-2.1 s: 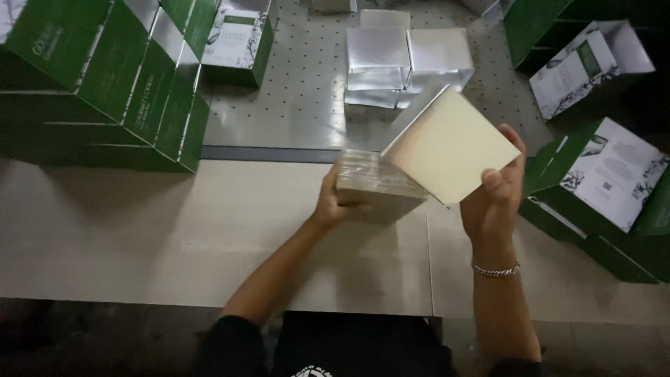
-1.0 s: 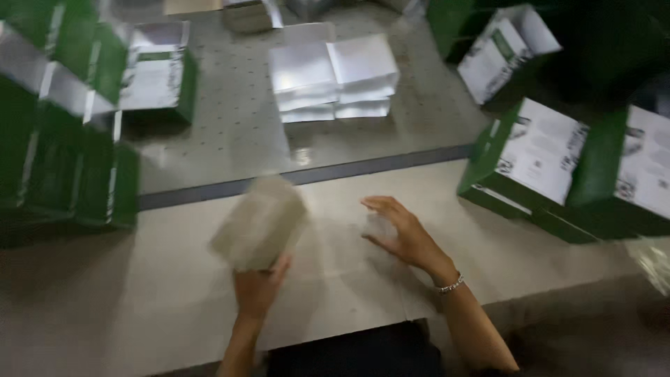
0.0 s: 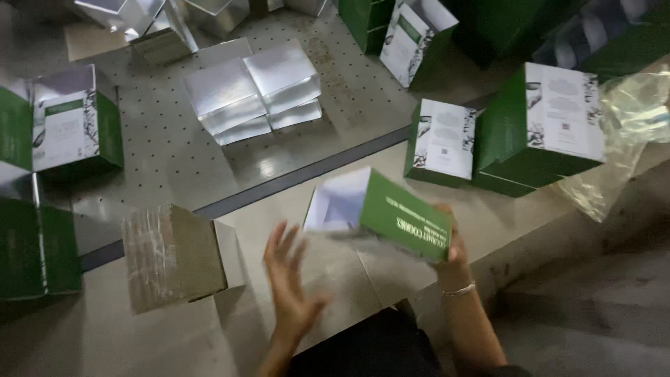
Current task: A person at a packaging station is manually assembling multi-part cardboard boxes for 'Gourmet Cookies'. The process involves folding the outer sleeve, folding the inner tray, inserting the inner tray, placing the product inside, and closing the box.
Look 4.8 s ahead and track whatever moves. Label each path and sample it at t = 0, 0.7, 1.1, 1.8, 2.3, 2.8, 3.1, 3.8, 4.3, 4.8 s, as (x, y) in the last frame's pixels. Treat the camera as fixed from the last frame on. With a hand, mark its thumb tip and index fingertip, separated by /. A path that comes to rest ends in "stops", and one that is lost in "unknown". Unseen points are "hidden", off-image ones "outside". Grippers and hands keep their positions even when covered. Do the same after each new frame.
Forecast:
green and white Gourmet Cookies box sleeve: (379, 215) (390, 180) (375, 192) (383, 189) (385, 188) (382, 188) (379, 188) (385, 193) (384, 194) (418, 215)
left hand: (326, 310)/(280, 241) (374, 204)/(393, 188) (360, 217)/(391, 199) (365, 210)/(383, 199) (375, 213)/(384, 195) (370, 211)/(396, 193) (369, 219)/(401, 185) (366, 223)/(386, 173) (365, 233)/(354, 154) (378, 217)/(375, 166)
right hand: (451, 261)/(432, 213) (393, 251)/(401, 237) (376, 247)/(380, 237) (382, 244)/(375, 227) (381, 241)/(381, 231) (383, 246)/(385, 231) (386, 240)/(382, 231) (412, 242)/(418, 239) (471, 296)/(472, 280) (419, 255)/(434, 238)

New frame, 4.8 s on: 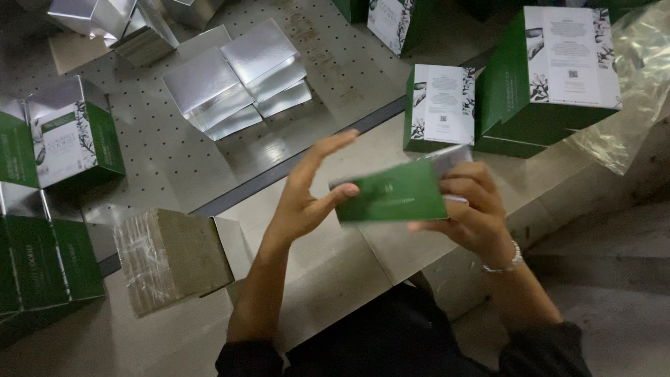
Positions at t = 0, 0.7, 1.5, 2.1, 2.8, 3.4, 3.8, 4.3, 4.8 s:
green and white Gourmet Cookies box sleeve: (403, 191) (339, 160) (349, 164) (342, 158) (330, 160) (288, 146) (314, 169) (353, 152) (349, 152)
tape-wrapped brown cardboard block: (172, 261) (172, 261) (172, 261) (172, 261) (172, 261) (172, 261) (172, 261) (172, 261) (221, 228)
silver folded inner tray: (233, 249) (233, 249) (233, 249) (233, 249) (233, 249) (233, 249) (233, 249) (233, 249) (261, 240)
left hand: (363, 197)/(355, 143) (292, 153)/(338, 145) (291, 155)/(342, 150) (286, 145)/(336, 146) (289, 148)/(334, 152) (222, 151)/(283, 123) (235, 158)/(299, 127) (236, 313)/(198, 303) (263, 261)/(217, 243)
right hand: (414, 230)/(427, 212) (353, 226)/(363, 218) (365, 213)/(367, 227) (349, 213)/(361, 219) (353, 210)/(352, 212) (460, 290)/(470, 278) (423, 230)/(389, 198) (399, 180)/(372, 170) (391, 180)/(376, 173)

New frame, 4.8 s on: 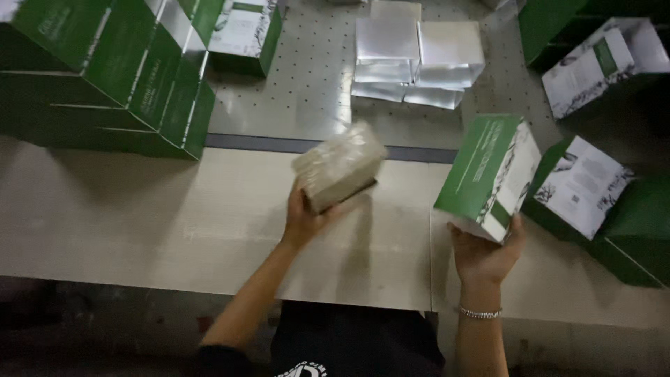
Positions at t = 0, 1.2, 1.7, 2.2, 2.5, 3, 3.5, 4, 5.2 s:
green and white Gourmet Cookies box sleeve: (490, 176) (533, 147) (522, 139) (518, 105) (472, 98) (462, 120) (468, 149) (461, 144) (463, 164)
tape-wrapped brown cardboard block: (339, 168) (411, 186) (414, 182) (415, 176) (390, 175) (390, 175) (390, 175) (390, 175) hidden
silver folded inner tray: (354, 199) (392, 218) (393, 216) (395, 213) (395, 220) stops
left hand: (342, 217)/(317, 178) (381, 225)/(373, 185) (383, 220)/(364, 191) (381, 225)/(364, 185) (362, 187)/(366, 109) (380, 176)/(382, 118) (367, 197)/(384, 125) (363, 189)/(380, 134) (362, 213)/(388, 164)
right hand: (517, 223)/(499, 209) (556, 204)/(529, 174) (545, 196)/(515, 165) (532, 168)/(530, 128) (494, 157)/(506, 115) (454, 202)/(460, 172) (434, 214)/(444, 204) (436, 206)/(438, 204) (476, 217)/(456, 206)

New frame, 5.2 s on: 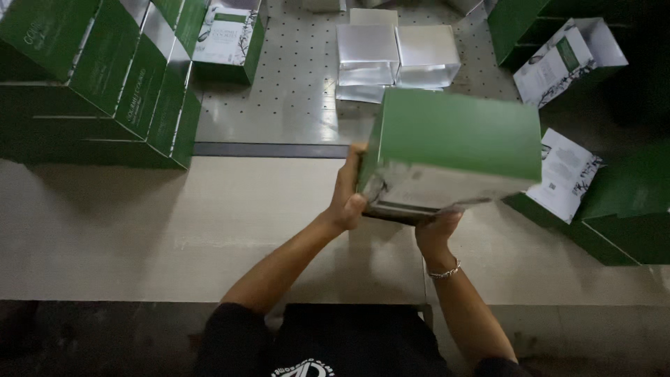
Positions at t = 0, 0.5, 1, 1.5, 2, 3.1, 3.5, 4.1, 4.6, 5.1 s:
green and white Gourmet Cookies box sleeve: (448, 155) (448, 136) (444, 164) (410, 174) (410, 177) (412, 188) (408, 186) (412, 188) (409, 183) (411, 189)
silver folded inner tray: (392, 220) (392, 220) (376, 223) (369, 225) (380, 218) (376, 224) (376, 225) (383, 227) stops
left hand: (357, 205)/(378, 158) (355, 177)/(377, 134) (376, 159)/(414, 163) (351, 179)/(381, 157) (364, 224)/(362, 165) (380, 226)/(368, 190) stops
right hand: (463, 207)/(444, 198) (449, 212)/(441, 179) (497, 175)/(510, 140) (429, 211)/(478, 172) (410, 219)/(418, 198) (404, 238)/(420, 209) (406, 234)/(414, 210) (413, 231)/(417, 214) (410, 230)/(422, 203) (407, 237)/(419, 217)

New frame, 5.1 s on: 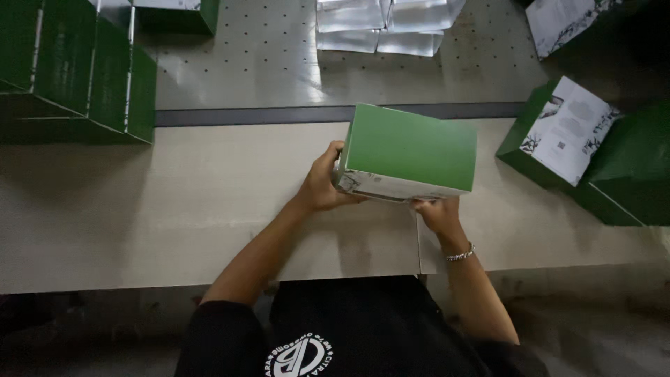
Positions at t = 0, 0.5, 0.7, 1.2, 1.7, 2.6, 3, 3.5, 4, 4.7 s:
green and white Gourmet Cookies box sleeve: (406, 154) (410, 161) (418, 163) (415, 156) (414, 153) (383, 142) (388, 148) (358, 147) (354, 147) (381, 152)
left hand: (374, 202)/(360, 158) (373, 201)/(358, 156) (373, 204)/(357, 157) (365, 218)/(360, 139) (340, 204)/(349, 149) (354, 187)/(333, 128) (345, 199)/(330, 142) (333, 189)/(335, 178) (316, 186)/(317, 165) (357, 200)/(351, 165)
right hand: (402, 204)/(414, 182) (404, 210)/(415, 194) (417, 207)/(418, 201) (417, 202)/(426, 196) (416, 192)/(411, 193) (404, 187)/(407, 130) (398, 194)/(393, 158) (400, 206)/(398, 163) (404, 199)/(398, 151) (404, 205)/(421, 145)

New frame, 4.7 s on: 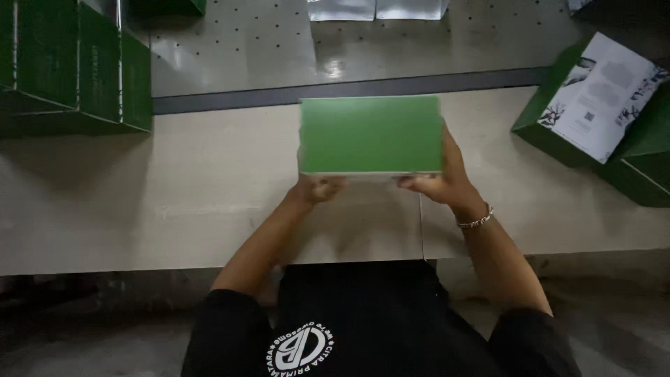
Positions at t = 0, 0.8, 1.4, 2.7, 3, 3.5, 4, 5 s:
green and white Gourmet Cookies box sleeve: (371, 138) (360, 153) (354, 143) (366, 148) (361, 146) (367, 145) (353, 154) (376, 160)
left hand: (348, 190)/(339, 153) (314, 207)/(324, 119) (313, 186)/(348, 140) (347, 184)/(350, 131) (335, 178)/(344, 138) (336, 178)/(361, 158) (315, 157)/(339, 126) (414, 136)/(420, 39)
right hand: (397, 194)/(414, 129) (427, 205)/(435, 121) (417, 169)/(384, 154) (409, 172)/(390, 132) (407, 173)/(387, 132) (385, 189)/(382, 167) (368, 197)/(368, 143) (369, 134)/(366, 135)

